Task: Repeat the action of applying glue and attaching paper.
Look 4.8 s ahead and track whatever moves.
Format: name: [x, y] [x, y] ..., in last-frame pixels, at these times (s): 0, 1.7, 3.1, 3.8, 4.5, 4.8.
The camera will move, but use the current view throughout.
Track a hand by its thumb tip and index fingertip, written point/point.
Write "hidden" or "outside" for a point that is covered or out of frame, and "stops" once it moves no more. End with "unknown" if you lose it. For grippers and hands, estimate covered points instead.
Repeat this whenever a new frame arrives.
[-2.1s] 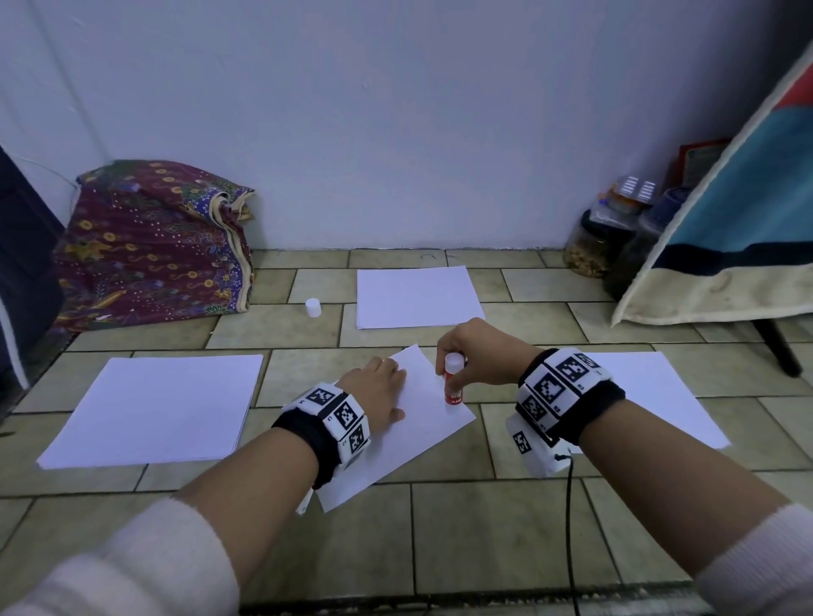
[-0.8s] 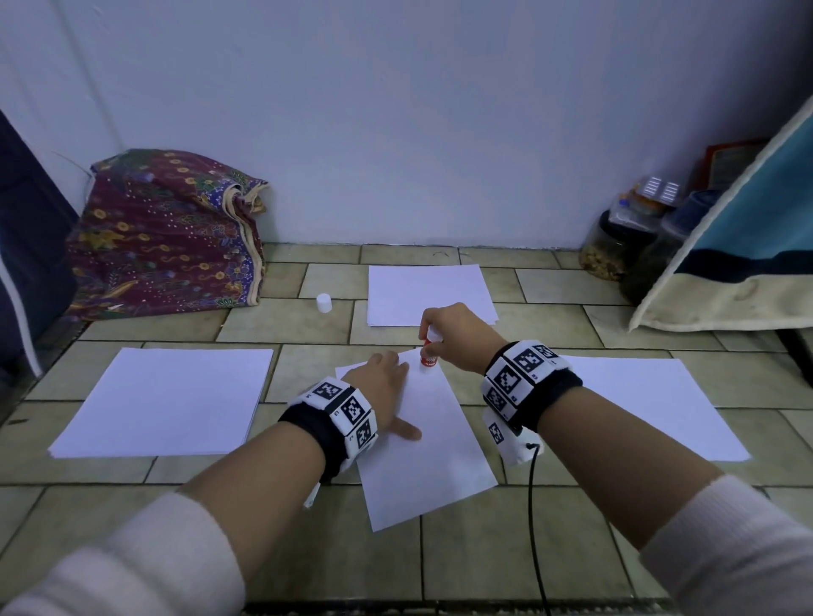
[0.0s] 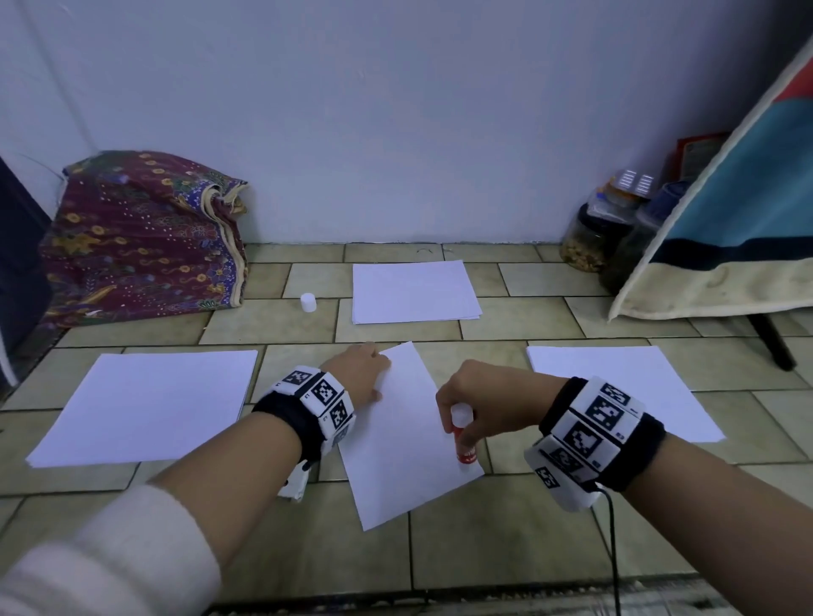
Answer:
red and white glue stick: [464, 434] [315, 312] stops
white paper sheet: [400, 432] [391, 400] [407, 398] [407, 398] hidden hidden
white paper sheet: [635, 381] [635, 381] [598, 391] [414, 392] stops
left hand: [381, 391]/[388, 360] [347, 412]/[332, 358] [354, 442]/[339, 365] [365, 449]/[342, 366] stops
right hand: [454, 445]/[447, 429] [320, 326]/[324, 308] [584, 358]/[585, 329] [369, 384]/[381, 359] [354, 403]/[397, 365] [364, 398]/[405, 362]

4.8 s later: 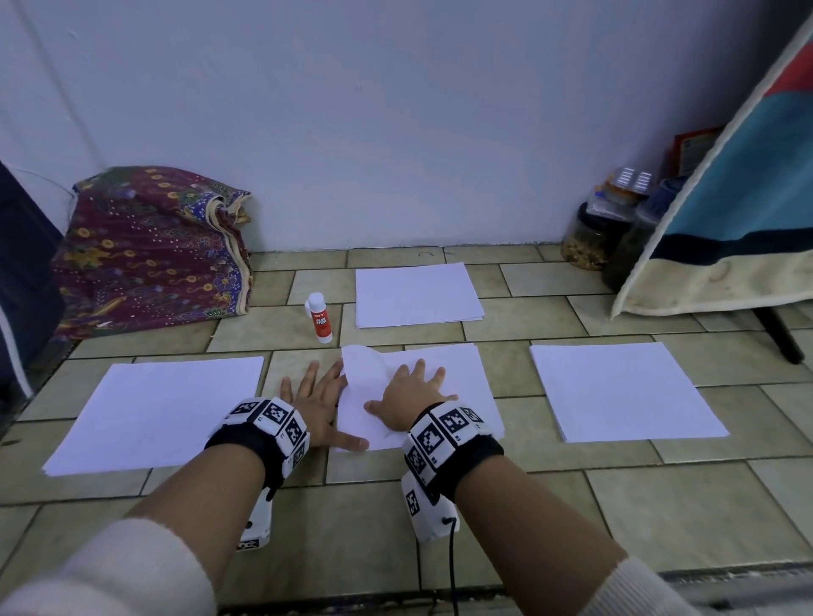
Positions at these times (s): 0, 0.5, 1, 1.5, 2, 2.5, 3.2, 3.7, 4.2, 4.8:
left hand: [369, 448]/[350, 370] [367, 450]/[348, 371] [364, 446]/[349, 370] [365, 447]/[350, 370] [365, 444]/[341, 367] [363, 458]/[336, 366] [361, 426]/[340, 362] [354, 443]/[342, 366] [342, 460]/[340, 360] [366, 440]/[349, 356]
right hand: [369, 401]/[409, 365] [370, 394]/[416, 364] [370, 393]/[414, 363] [372, 394]/[416, 363] [363, 403]/[390, 370] [356, 398]/[391, 370] [371, 414]/[392, 369] [380, 412]/[394, 358] [384, 415]/[391, 370] [392, 414]/[397, 369]

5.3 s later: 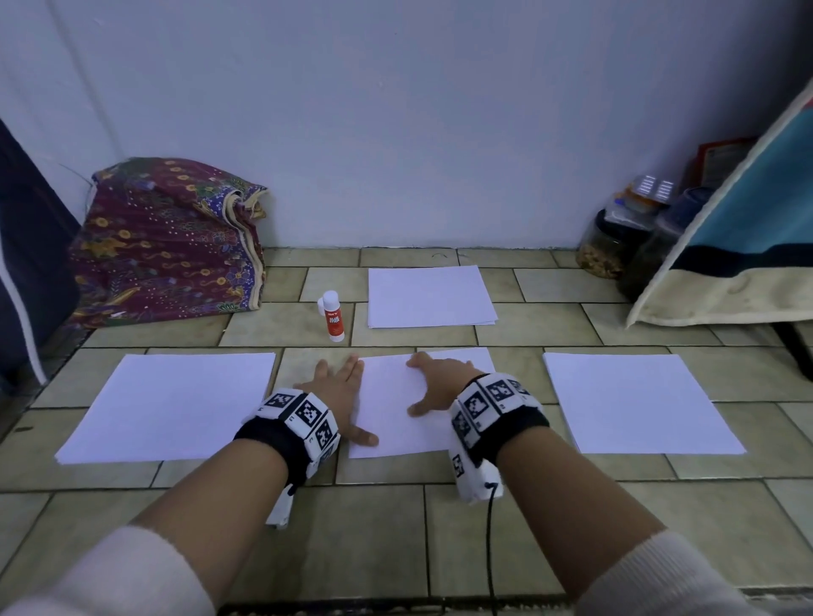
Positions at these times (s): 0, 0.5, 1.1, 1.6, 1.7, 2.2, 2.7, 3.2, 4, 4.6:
white paper sheet: [426, 401] [428, 401] [430, 430] [436, 433] [437, 434] [457, 426] [442, 413] stops
left hand: [374, 444]/[358, 362] [373, 445]/[359, 359] [390, 420]/[384, 401] [402, 445]/[380, 366] [402, 444]/[379, 366] [399, 411]/[368, 384] [386, 431]/[374, 384] [392, 445]/[376, 362] [386, 442]/[373, 361] [385, 472]/[372, 366]
right hand: [406, 410]/[412, 359] [459, 389]/[472, 358] [406, 405]/[412, 374] [399, 438]/[405, 364] [404, 422]/[423, 360] [430, 393]/[440, 363] [395, 420]/[383, 367] [409, 425]/[418, 356] [496, 383]/[484, 369] [502, 456]/[485, 366]

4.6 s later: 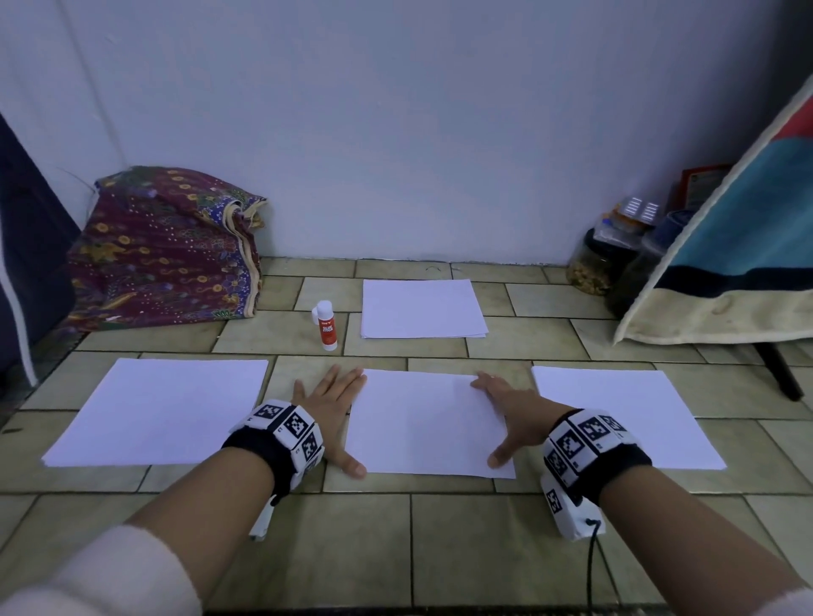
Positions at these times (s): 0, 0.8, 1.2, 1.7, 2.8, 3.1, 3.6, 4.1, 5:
white paper sheet: [428, 422] [427, 416] [428, 418] [454, 361] [415, 306] stops
right hand: [489, 468]/[475, 378] [481, 419]/[498, 345] [475, 423]/[476, 403] [508, 383]/[498, 350] [466, 312]/[454, 301] [447, 319]/[461, 297] [460, 462]/[492, 374] [464, 474]/[492, 376] [463, 472]/[492, 375]

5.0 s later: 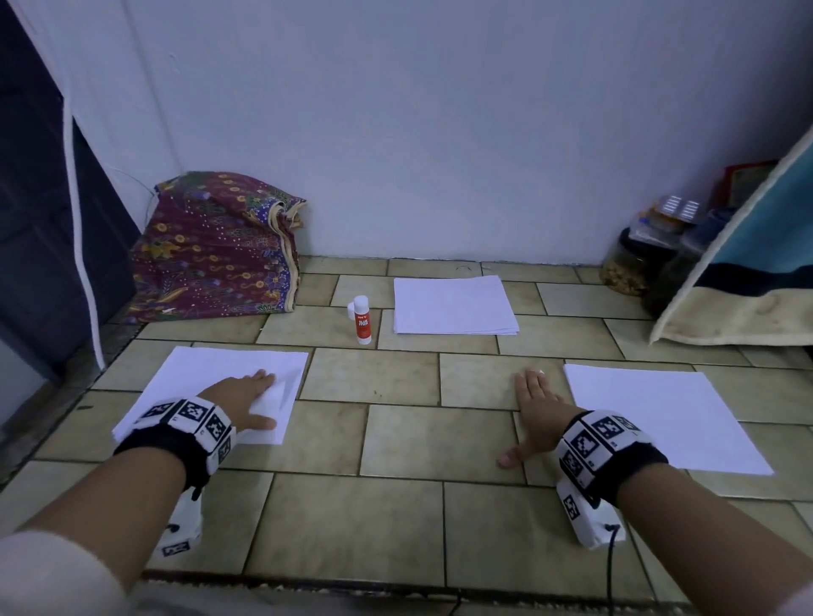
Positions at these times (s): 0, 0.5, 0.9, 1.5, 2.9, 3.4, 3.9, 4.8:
red and white glue stick: [362, 320] [362, 320] [362, 320] [362, 320] [465, 345] stops
white paper sheet: [213, 392] [312, 385] [391, 408] [398, 411] [409, 409] [415, 409] [419, 413] [421, 415]
left hand: [276, 417]/[268, 364] [367, 375]/[372, 364] [459, 429]/[433, 406] [404, 436]/[417, 386] [417, 434]/[419, 382] [430, 431]/[417, 385] [433, 434]/[440, 378] [434, 433]/[441, 376]
right hand: [493, 464]/[523, 371] [491, 462]/[522, 369] [502, 461]/[521, 368] [459, 346]/[446, 337] [453, 359]/[466, 345] [461, 363]/[472, 346] [474, 360]/[468, 342] [464, 342]/[464, 335]

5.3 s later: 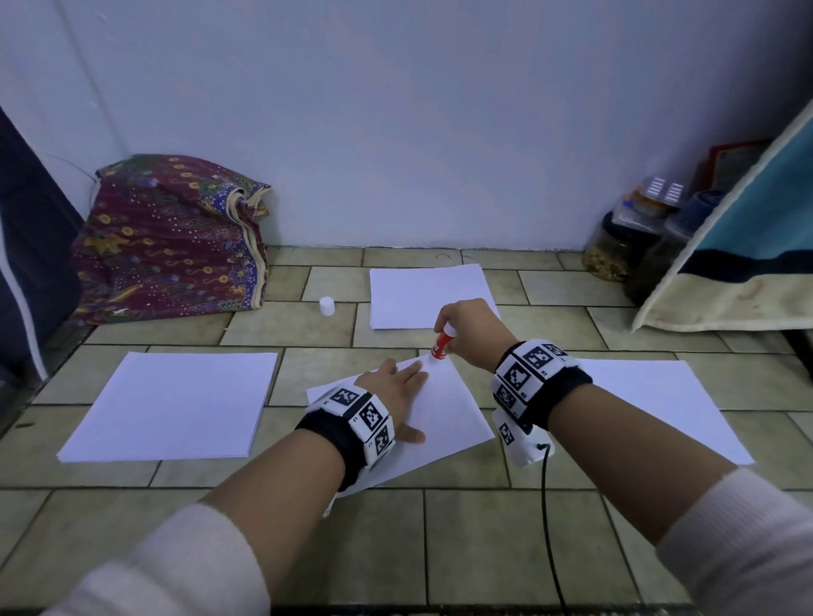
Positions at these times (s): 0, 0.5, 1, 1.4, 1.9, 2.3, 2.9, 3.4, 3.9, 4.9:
red and white glue stick: [443, 342] [454, 365] [489, 409] [495, 339] [448, 341] [444, 338] [442, 348] [469, 400] [481, 414] [463, 352]
white paper sheet: [403, 419] [401, 419] [403, 426] [404, 440] [421, 437] [424, 437] [424, 436] [424, 437] [422, 430] [413, 415]
left hand: [421, 437]/[424, 369] [421, 437]/[425, 368] [411, 417]/[432, 381] [414, 427]/[427, 382] [416, 418]/[411, 380] [417, 416]/[408, 378] [420, 417]/[416, 364] [421, 417]/[417, 365] [417, 412]/[409, 368] [412, 403]/[424, 369]
right hand: [448, 339]/[438, 332] [456, 366]/[445, 357] [491, 410]/[472, 396] [495, 355]/[497, 331] [447, 353]/[454, 331] [443, 347]/[447, 329] [436, 362]/[445, 344] [470, 408]/[471, 389] [481, 431]/[486, 402] [457, 363]/[472, 347]

